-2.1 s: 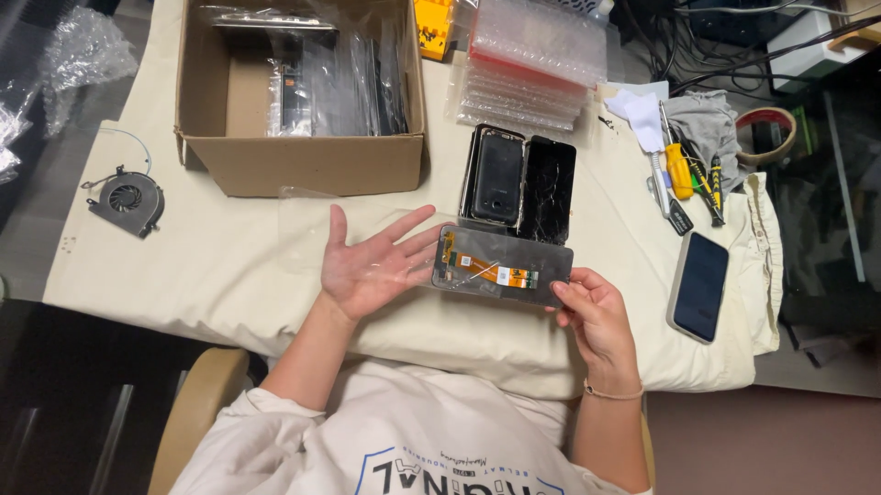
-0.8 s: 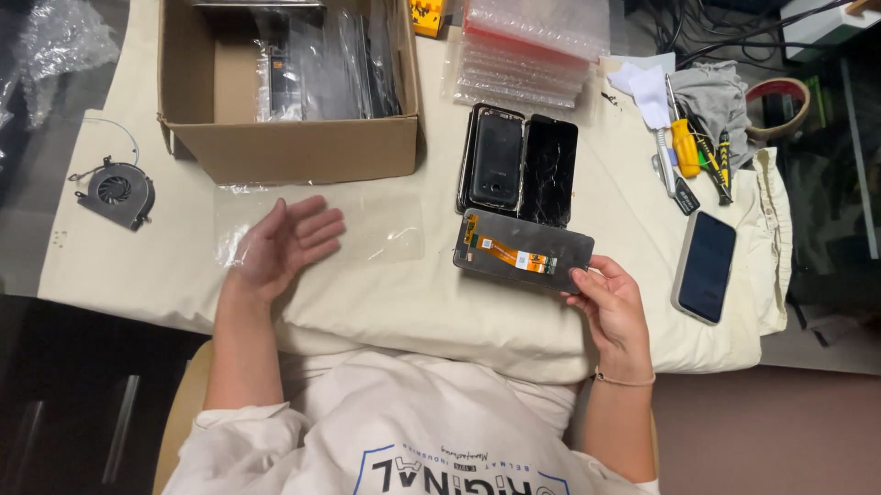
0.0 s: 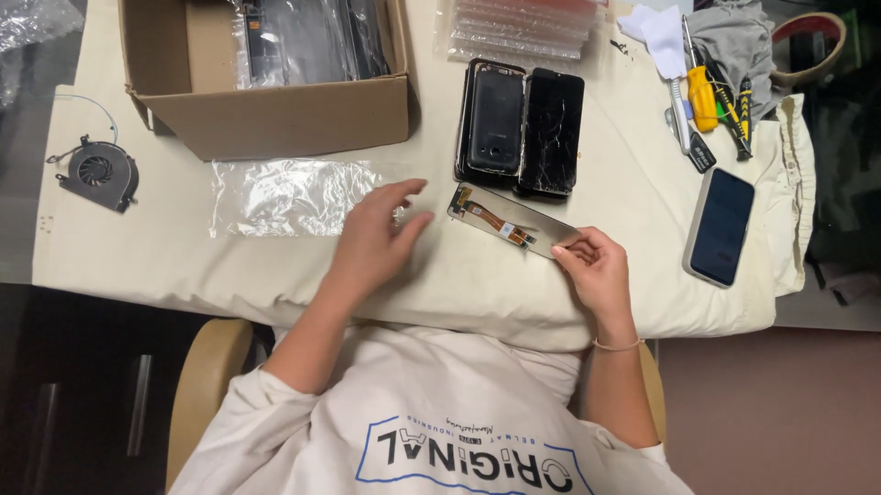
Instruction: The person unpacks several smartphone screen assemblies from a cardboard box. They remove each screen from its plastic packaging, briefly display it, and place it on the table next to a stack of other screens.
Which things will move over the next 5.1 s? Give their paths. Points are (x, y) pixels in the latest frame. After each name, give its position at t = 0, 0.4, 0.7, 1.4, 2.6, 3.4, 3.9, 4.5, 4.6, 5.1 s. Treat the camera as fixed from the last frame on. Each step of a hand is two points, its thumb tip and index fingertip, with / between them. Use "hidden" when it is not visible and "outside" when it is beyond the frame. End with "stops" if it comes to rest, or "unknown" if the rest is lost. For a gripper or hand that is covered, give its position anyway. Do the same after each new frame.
phone screen with orange flex cable: (513, 223) (512, 228) (507, 225) (484, 238) (512, 201) (512, 201) (502, 234) (502, 240) (504, 242) (519, 241)
clear plastic sleeve: (303, 198) (303, 198) (303, 198) (302, 193) outside outside stops
left hand: (421, 215)/(416, 180) (447, 212)/(453, 201) (450, 211)/(450, 206) (330, 183)/(324, 176) outside (469, 113)/(461, 100) (440, 223)/(444, 213) (448, 228)/(438, 223) (450, 230)/(441, 230) (470, 260)/(455, 247)
right hand: (554, 251)/(564, 237) (547, 253)/(557, 239) (555, 245)/(558, 238) (482, 217)/(485, 207) outside (624, 126)/(627, 126) (562, 244)/(568, 232) (564, 240)/(569, 232) (565, 244)/(570, 237) (586, 263)/(592, 250)

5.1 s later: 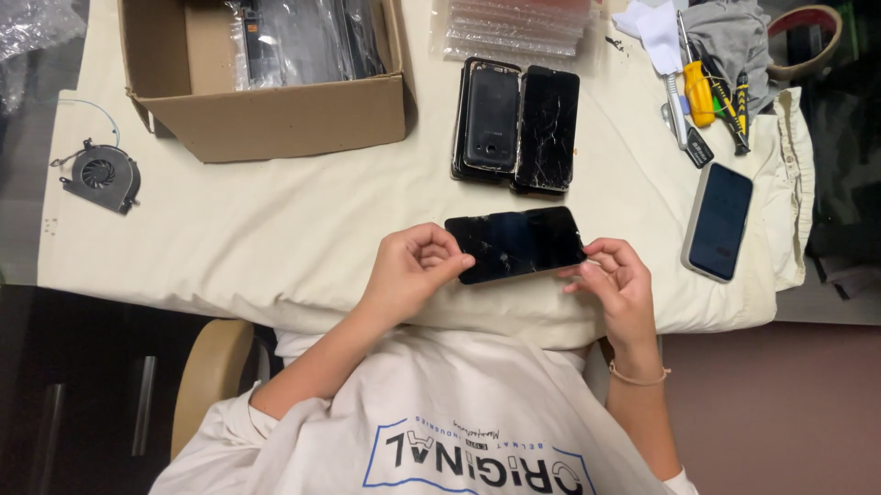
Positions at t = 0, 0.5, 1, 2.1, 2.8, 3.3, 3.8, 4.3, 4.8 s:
phone screen with orange flex cable: (515, 245) (558, 263) (559, 221) (493, 123) (507, 101) stops
left hand: (467, 263)/(452, 251) (480, 266)/(499, 273) (501, 271)/(506, 225) (477, 168)/(470, 147) (368, 121)/(364, 97) (231, 45)/(238, 44) (217, 30)/(227, 36) outside outside
right hand: (583, 265)/(588, 252) (603, 249)/(610, 246) (607, 193)/(618, 173) (495, 82)/(511, 65) (451, 51)/(460, 23) (274, 5)/outside outside outside outside

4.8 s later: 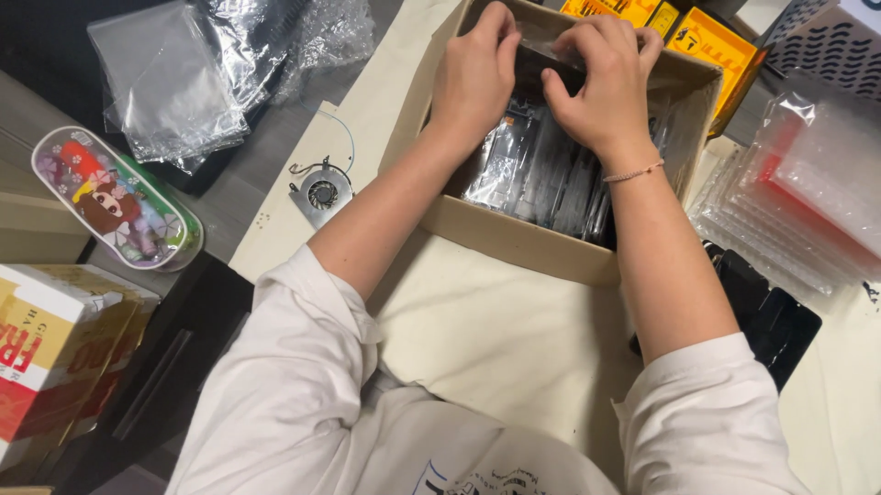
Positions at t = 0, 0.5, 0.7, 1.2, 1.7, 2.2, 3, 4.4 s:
phone screen with black flex cable: (540, 63) (557, 117) (605, 258) (661, 400) (657, 442) (647, 449) (649, 426) (653, 437)
clear plastic sleeve: (544, 58) (600, 124) (643, 279) (705, 427) (695, 471) (689, 491) (692, 457) (662, 448)
left hand: (513, 36)/(505, 42) (492, 100)/(519, 101) (558, 252)/(564, 222) (601, 368)/(613, 351) (605, 404)/(617, 386) (594, 401)/(606, 387) (599, 390)/(611, 372) (574, 348)/(635, 348)
right hand: (550, 76)/(561, 57) (596, 128)/(588, 140) (607, 353)/(666, 316) (812, 460)/(825, 460) outside outside (803, 489)/(816, 485) (703, 457)/(710, 448)

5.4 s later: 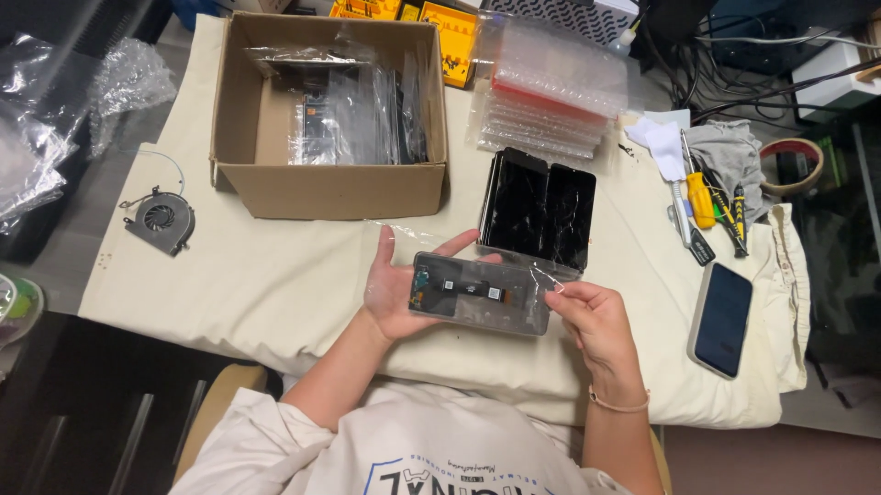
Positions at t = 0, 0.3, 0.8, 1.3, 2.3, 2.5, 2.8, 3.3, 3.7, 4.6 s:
phone screen with black flex cable: (480, 294) (479, 285) (474, 284) (489, 286) (517, 279) (529, 278) (535, 280) (539, 283) (525, 308) (507, 311)
clear plastic sleeve: (465, 282) (453, 270) (441, 265) (435, 261) (408, 253) (404, 252) (399, 252) (385, 252) (355, 246) (530, 204)
left hand: (386, 225)/(477, 232) (411, 240)/(448, 219) (430, 259)/(482, 246) (414, 241)/(479, 254) (387, 230)/(460, 239) (386, 228)/(457, 238) (381, 226)/(454, 237) (371, 224)/(444, 232) (339, 216)/(417, 213) (372, 132)/(467, 143)
right hand: (551, 298)/(555, 291) (553, 295)/(553, 288) (542, 292)/(546, 288) (555, 290)/(559, 286) (586, 284)/(587, 279) (597, 285)/(598, 280) (601, 287)/(601, 281) (607, 289)/(606, 283) (583, 312)/(583, 308) (632, 203)/(630, 205)

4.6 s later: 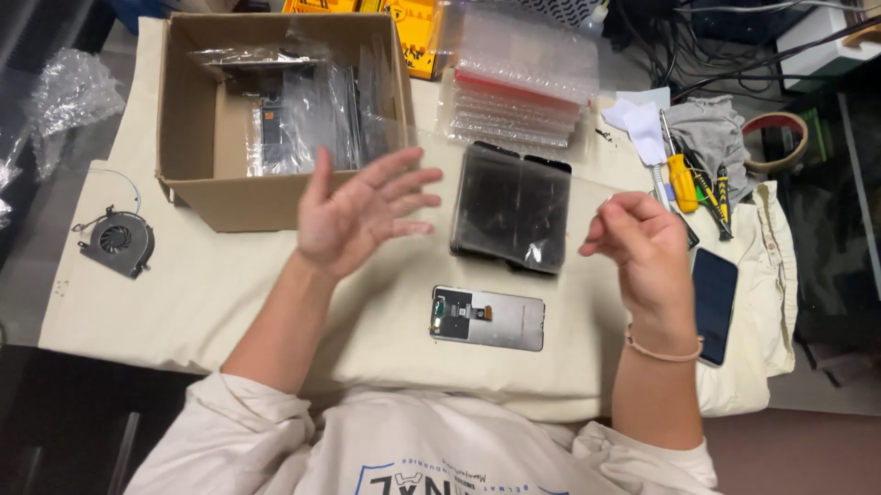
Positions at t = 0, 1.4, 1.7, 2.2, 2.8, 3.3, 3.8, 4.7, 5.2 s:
phone screen with black flex cable: (487, 319) (487, 319) (487, 319) (488, 310) (495, 303) (499, 306) (546, 325) (555, 200) (546, 204)
clear plastic sleeve: (502, 209) (533, 54) stops
left hand: (321, 149)/(427, 153) (472, 92)/(454, 77) (431, 280)/(427, 285) (431, 298)/(432, 287) (433, 291)/(434, 286) (447, 310)/(442, 276) (466, 327)/(477, 305) (537, 225)/(537, 227) (529, 236)/(525, 240)
right hand: (607, 205)/(606, 206) (650, 94)/(654, 102) (563, 305)/(557, 300) (548, 311)/(551, 303) (555, 313)/(556, 308) (523, 344)/(524, 315) (590, 359)/(565, 285) (556, 162)/(567, 154) (545, 165)/(571, 151)

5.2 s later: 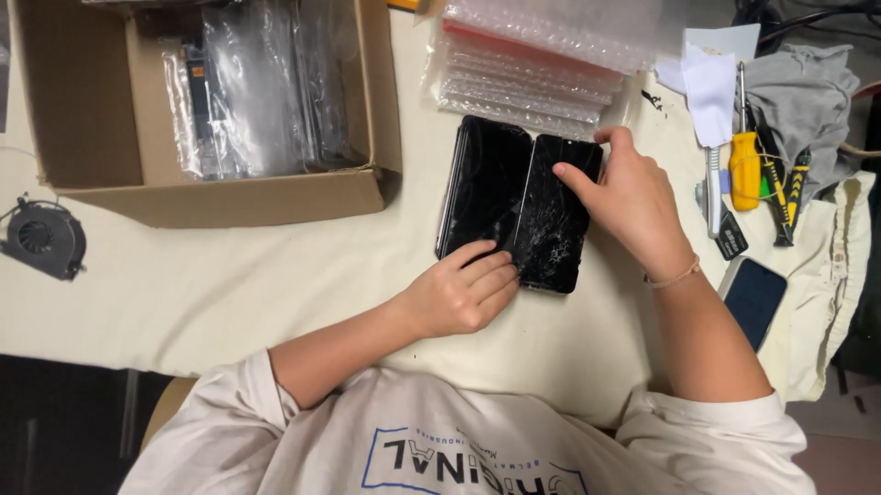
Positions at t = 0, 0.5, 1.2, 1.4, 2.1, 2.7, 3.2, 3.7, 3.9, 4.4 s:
white-framed phone screen: (172, 6) (172, 6) (199, 4) outside (194, 198) (382, 295) (436, 313) (414, 310) (415, 299) (416, 290)
clear plastic sleeve: outside outside outside outside (220, 200) (403, 305) (458, 315) (452, 306) stops
left hand: (521, 288)/(518, 285) (302, 272)/(314, 267) outside/(142, 10) outside/(137, 23) (107, 214)/(131, 218) (286, 315)/(302, 316) (332, 323)/(375, 298) (359, 307)/(363, 294) (358, 299)/(361, 292) (357, 293)/(356, 289)
right hand: (559, 168)/(598, 144) (414, 203)/(437, 167) (226, 9)/outside outside (343, 261)/(352, 251) (509, 317)/(474, 294) (524, 323)/(535, 298) (580, 325)/(584, 317) (576, 324)/(583, 316) (570, 352)/(579, 350)

